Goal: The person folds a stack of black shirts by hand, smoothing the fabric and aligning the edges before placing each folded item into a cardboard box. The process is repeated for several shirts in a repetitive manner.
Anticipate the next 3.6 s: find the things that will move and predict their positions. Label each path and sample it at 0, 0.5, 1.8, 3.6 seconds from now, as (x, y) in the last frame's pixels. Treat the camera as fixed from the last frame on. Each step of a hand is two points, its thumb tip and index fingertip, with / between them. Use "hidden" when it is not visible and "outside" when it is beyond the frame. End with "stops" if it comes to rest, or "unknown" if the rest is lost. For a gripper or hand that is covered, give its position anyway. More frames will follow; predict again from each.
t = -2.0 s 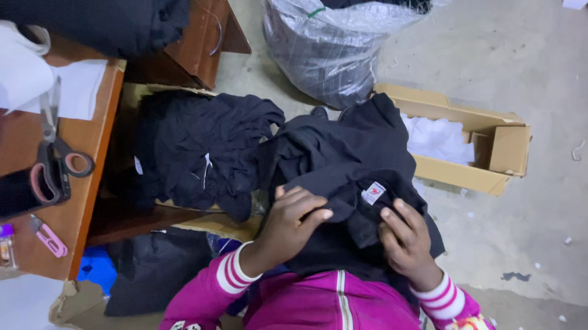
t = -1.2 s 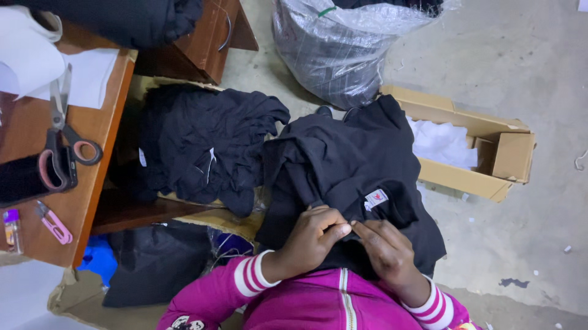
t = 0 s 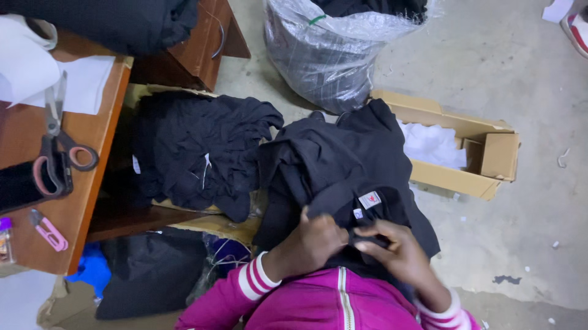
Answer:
black polo shirt: (342, 191) (339, 187) (349, 181) (346, 46)
left hand: (345, 249)/(344, 247) (331, 273)/(334, 259) (290, 173)/(299, 170) (109, 48)/(130, 46)
right hand: (359, 251)/(357, 241) (356, 202)/(366, 204) (413, 209)/(416, 209) (544, 63)/(539, 47)

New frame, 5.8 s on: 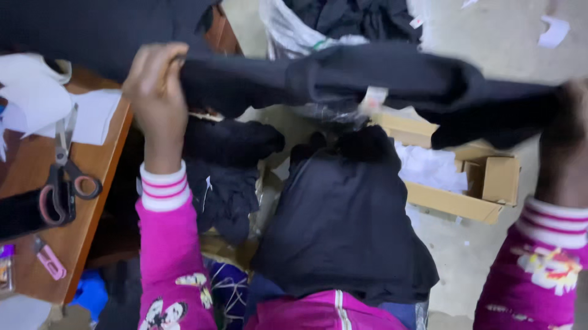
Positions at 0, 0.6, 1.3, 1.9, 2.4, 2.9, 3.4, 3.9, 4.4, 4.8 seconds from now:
black polo shirt: (367, 87) (361, 171) (333, 234) (328, 222) (331, 193) (316, 203) (273, 259) stops
black polo shirt: (225, 170) (225, 170) (225, 170) (225, 170) (225, 170) (225, 170) (192, 180) (333, 191) (339, 188) (349, 197)
left hand: (170, 62)/(183, 52) (198, 160)/(213, 158) (273, 259)/(282, 253) (316, 268)/(330, 251) (291, 137)/(283, 145) (286, 172)/(283, 170) (196, 188)/(200, 178) (356, 255)/(361, 249) (348, 285)/(342, 282) (337, 227)/(349, 225)
right hand: (576, 96)/(571, 116) (533, 202)/(520, 197) (394, 280)/(391, 280) (403, 219)/(407, 222) (393, 144)/(401, 147) (390, 166)/(391, 158) (410, 191)/(404, 188) (358, 211)/(356, 216) (414, 208)/(400, 192) (411, 199)/(398, 178)

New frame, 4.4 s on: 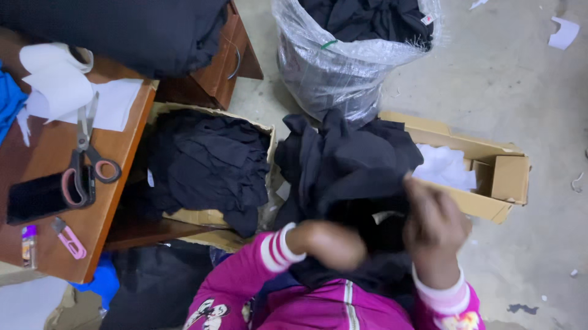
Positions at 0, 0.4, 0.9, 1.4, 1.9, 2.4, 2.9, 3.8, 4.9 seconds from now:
black polo shirt: (354, 174) (362, 184) (366, 176) (355, 195) (356, 195) (353, 196) (351, 194) (351, 193) (348, 198)
left hand: (357, 275)/(352, 272) (348, 216)/(360, 215) (364, 199)/(370, 202) (335, 236)/(335, 234) (344, 243)/(341, 245) (346, 241)/(337, 249) (336, 246)/(331, 251) (347, 246)/(339, 243) (349, 285)/(337, 284)
right hand: (429, 194)/(414, 178) (422, 190)/(409, 169) (397, 238)/(392, 225) (364, 253)/(351, 253) (353, 252)/(348, 241) (354, 249)/(349, 243) (345, 254)/(343, 248) (346, 237)/(348, 233) (385, 258)/(360, 269)

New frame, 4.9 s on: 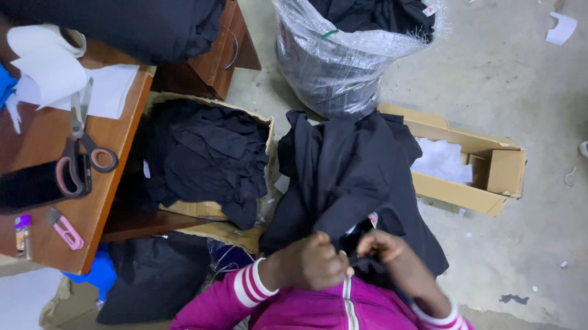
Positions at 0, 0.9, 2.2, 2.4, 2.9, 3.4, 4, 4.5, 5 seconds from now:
black polo shirt: (354, 188) (368, 178) (351, 24) (371, 110) (389, 85) (361, 163) (352, 202) (353, 197) (350, 195)
left hand: (355, 276)/(343, 274) (345, 197)/(353, 196) outside (198, 89)/(205, 79) (247, 37)/(260, 33) (266, 215)/(271, 207) (304, 258)/(299, 251) (297, 253)/(308, 252) (379, 290)/(404, 281)
right hand: (391, 248)/(365, 260) (378, 247)/(380, 231) unknown

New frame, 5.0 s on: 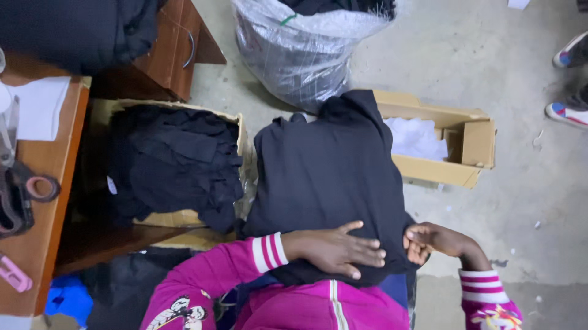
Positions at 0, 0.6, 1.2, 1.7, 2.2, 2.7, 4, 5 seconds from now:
black polo shirt: (177, 167) (177, 167) (173, 164) (265, 179) (332, 177) (282, 35) (314, 190) (316, 189)
left hand: (361, 282)/(385, 270) (349, 206)/(356, 182) (181, 185)/(182, 192) (371, 304)/(396, 296) (286, 150)/(288, 127) (219, 96)/(188, 43) (309, 223)/(308, 222) (327, 236)/(313, 238)
right hand: (409, 235)/(404, 251) (384, 116)/(394, 131) (382, 159)/(381, 152) (361, 152)/(336, 164) (364, 191)/(357, 192) (383, 66)/(383, 77) (332, 241)/(326, 234) (329, 234)/(330, 227)

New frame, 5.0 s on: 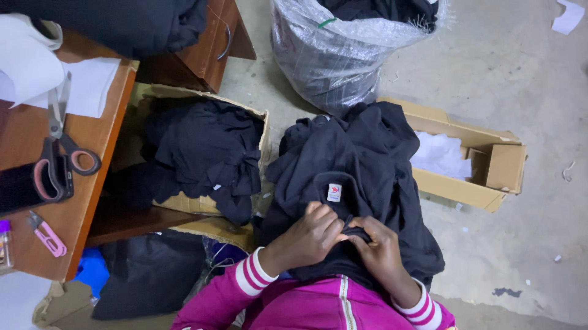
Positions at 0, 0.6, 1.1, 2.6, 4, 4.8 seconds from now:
black polo shirt: (347, 192) (346, 189) (346, 188) (325, 198) (379, 89) (350, 173)
left hand: (351, 241)/(336, 240) (340, 236)/(336, 232) (340, 239)/(335, 243) (200, 260)/(197, 247) (214, 32)/(225, 27) (247, 231)/(264, 220)
right hand: (350, 238)/(351, 232) (344, 236)/(355, 228) (340, 242)/(349, 230) (363, 238)/(353, 229) outside/(584, 65) (454, 252)/(444, 247)

